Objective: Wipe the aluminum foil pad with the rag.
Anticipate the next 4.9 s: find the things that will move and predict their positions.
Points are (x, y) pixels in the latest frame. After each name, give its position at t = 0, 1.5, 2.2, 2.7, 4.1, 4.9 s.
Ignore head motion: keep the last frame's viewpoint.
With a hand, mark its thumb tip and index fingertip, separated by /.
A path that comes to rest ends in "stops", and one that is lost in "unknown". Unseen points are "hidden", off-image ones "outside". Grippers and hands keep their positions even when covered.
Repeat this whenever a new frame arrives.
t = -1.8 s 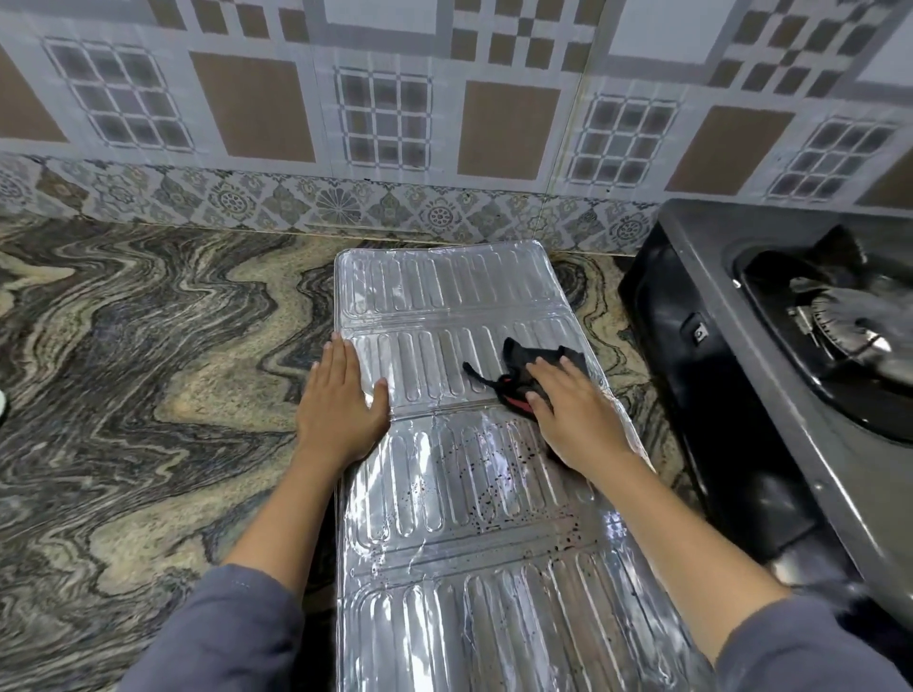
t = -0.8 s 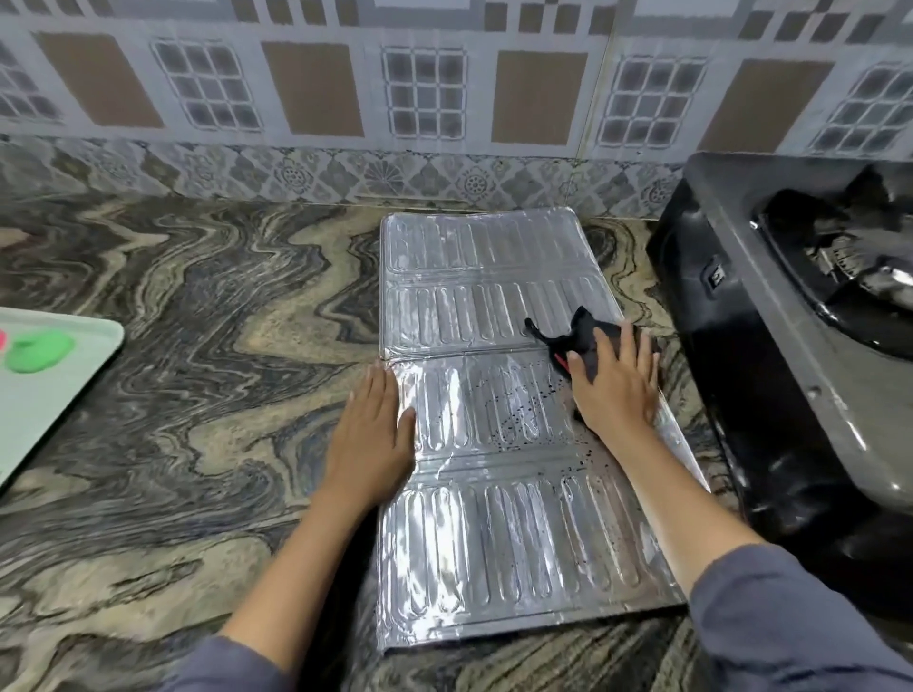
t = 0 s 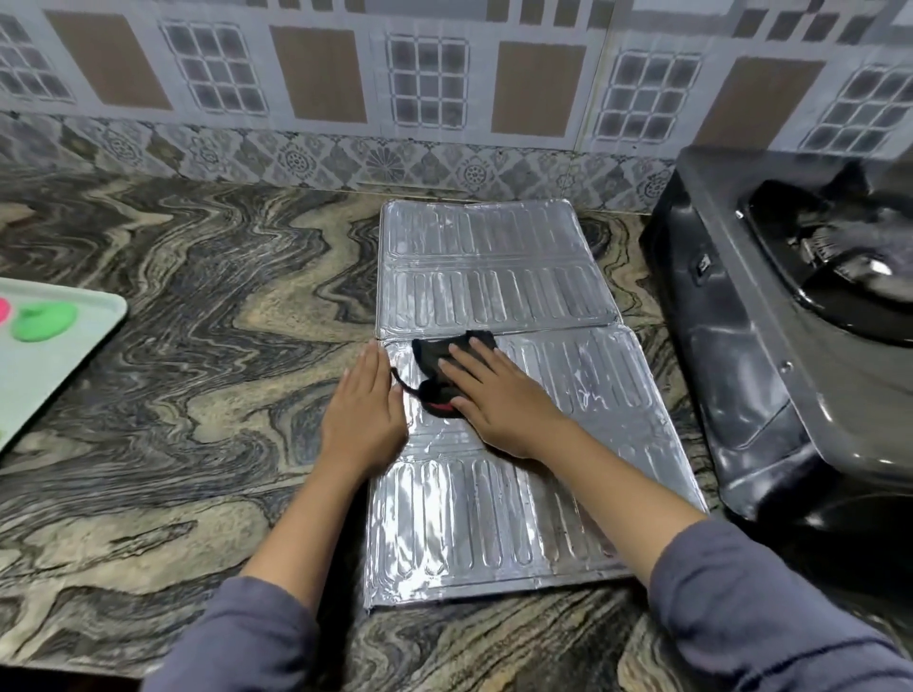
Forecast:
black rag: (451, 370) (564, 384) (415, 362) (393, 407) (628, 480) (626, 508)
left hand: (396, 380)/(381, 339) (376, 474)/(363, 415) (376, 470)/(360, 414) (373, 468)/(358, 414) (387, 496)/(365, 440) (401, 574)/(384, 497)
right hand: (452, 392)/(441, 352) (541, 392)/(560, 365) (399, 377)/(401, 344) (386, 431)/(370, 395) (619, 497)/(627, 451) (600, 528)/(622, 481)

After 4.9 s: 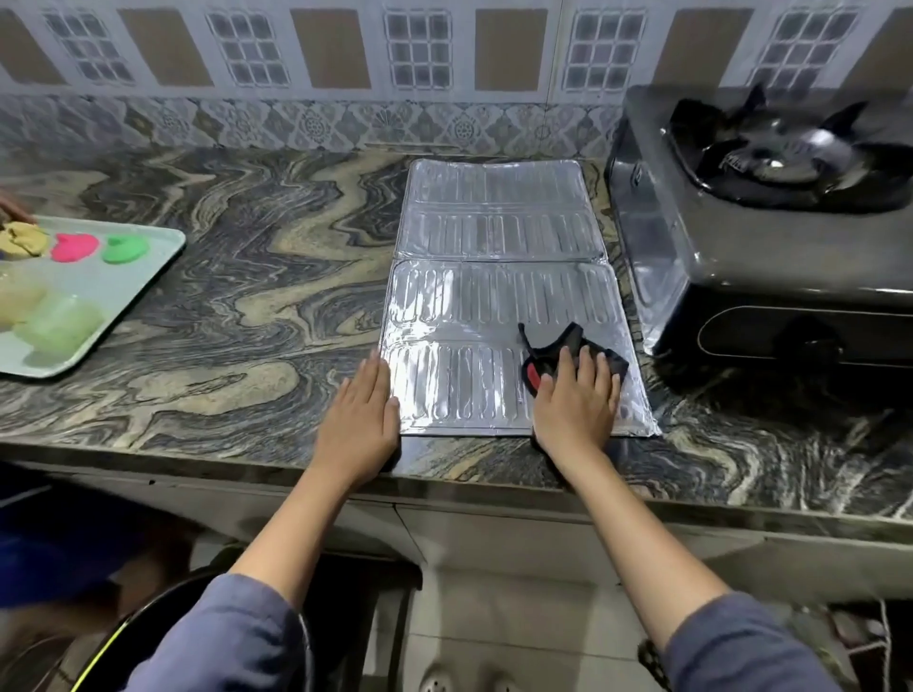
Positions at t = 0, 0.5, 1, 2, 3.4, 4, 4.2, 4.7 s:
black rag: (569, 360) (510, 353) (488, 349) (409, 381) (487, 378) (578, 385) (554, 378) (550, 374)
left hand: (395, 399)/(384, 356) (392, 394)/(381, 353) (388, 420)/(362, 371) (389, 428)/(367, 373) (379, 416)/(367, 369) (374, 415)/(360, 372) (360, 423)/(343, 380) (356, 405)/(344, 363)
right hand: (548, 372)/(568, 343) (481, 370)/(504, 338) (460, 369)/(480, 334) (415, 414)/(400, 379) (491, 398)/(487, 358) (576, 406)/(603, 362) (553, 395)/(584, 353) (573, 337)/(564, 332)

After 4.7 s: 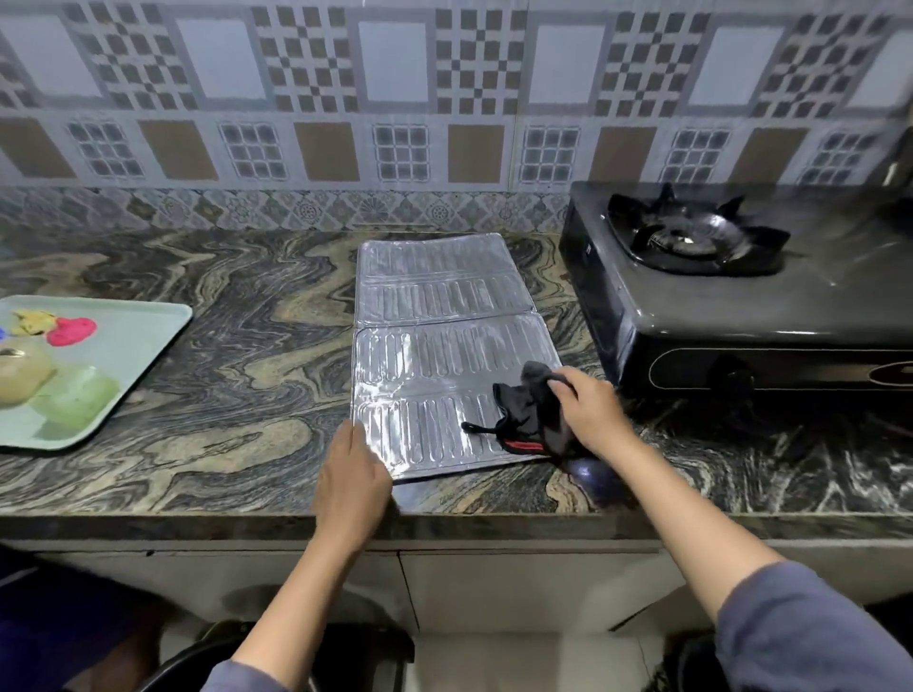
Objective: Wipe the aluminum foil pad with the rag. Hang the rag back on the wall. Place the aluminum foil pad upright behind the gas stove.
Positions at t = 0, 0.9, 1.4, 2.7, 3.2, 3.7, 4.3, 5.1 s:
black rag: (536, 412) (573, 239) (520, 43) outside outside outside outside outside
aluminum foil pad: (451, 345) (451, 345) (451, 345) (451, 345) (451, 345) (451, 345) (451, 345) (447, 305)
left hand: (372, 450)/(358, 415) (554, 158)/(555, 146) outside outside outside outside (399, 47)/(383, 37) (382, 362)/(353, 353)
right hand: (552, 380)/(544, 377) (580, 167)/(565, 168) outside outside outside outside (441, 30)/(432, 6) (384, 350)/(346, 337)

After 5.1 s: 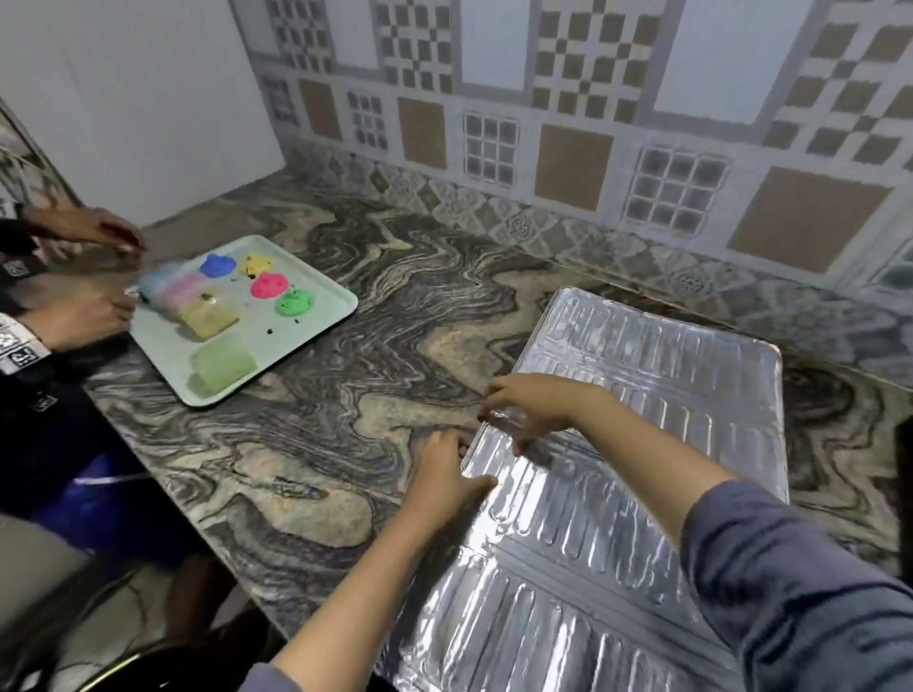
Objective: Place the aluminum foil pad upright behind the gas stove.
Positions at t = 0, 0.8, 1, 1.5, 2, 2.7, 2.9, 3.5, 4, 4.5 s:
aluminum foil pad: (613, 507) (537, 371) (523, 317) (709, 207) (870, 206) outside outside outside outside outside
left hand: (499, 478)/(473, 442) (486, 251)/(490, 236) (516, 173)/(529, 153) (665, 96)/(677, 83) (784, 93)/(788, 79) outside outside outside outside outside
right hand: (512, 457)/(478, 412) (543, 218)/(530, 216) (597, 155)/(578, 150) (858, 90)/(818, 83) outside outside outside outside outside outside

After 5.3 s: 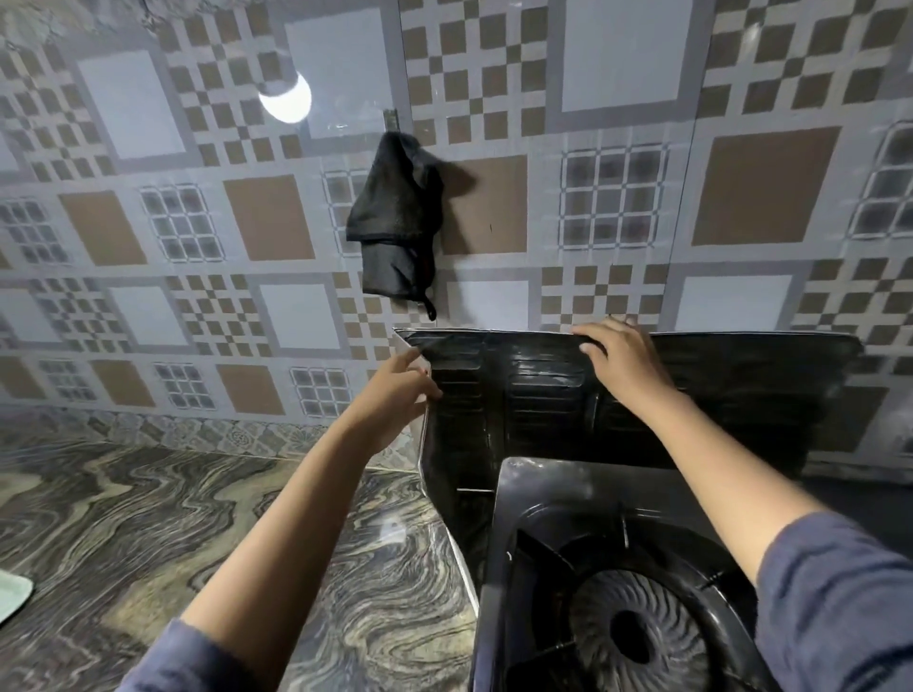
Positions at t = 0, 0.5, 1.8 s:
aluminum foil pad: (578, 407) (612, 404) (647, 402)
left hand: (434, 394)/(432, 351) (458, 361)/(437, 326) (487, 354)/(481, 329)
right hand: (586, 342)/(576, 325) (625, 332)/(605, 329) (678, 324)/(681, 320)

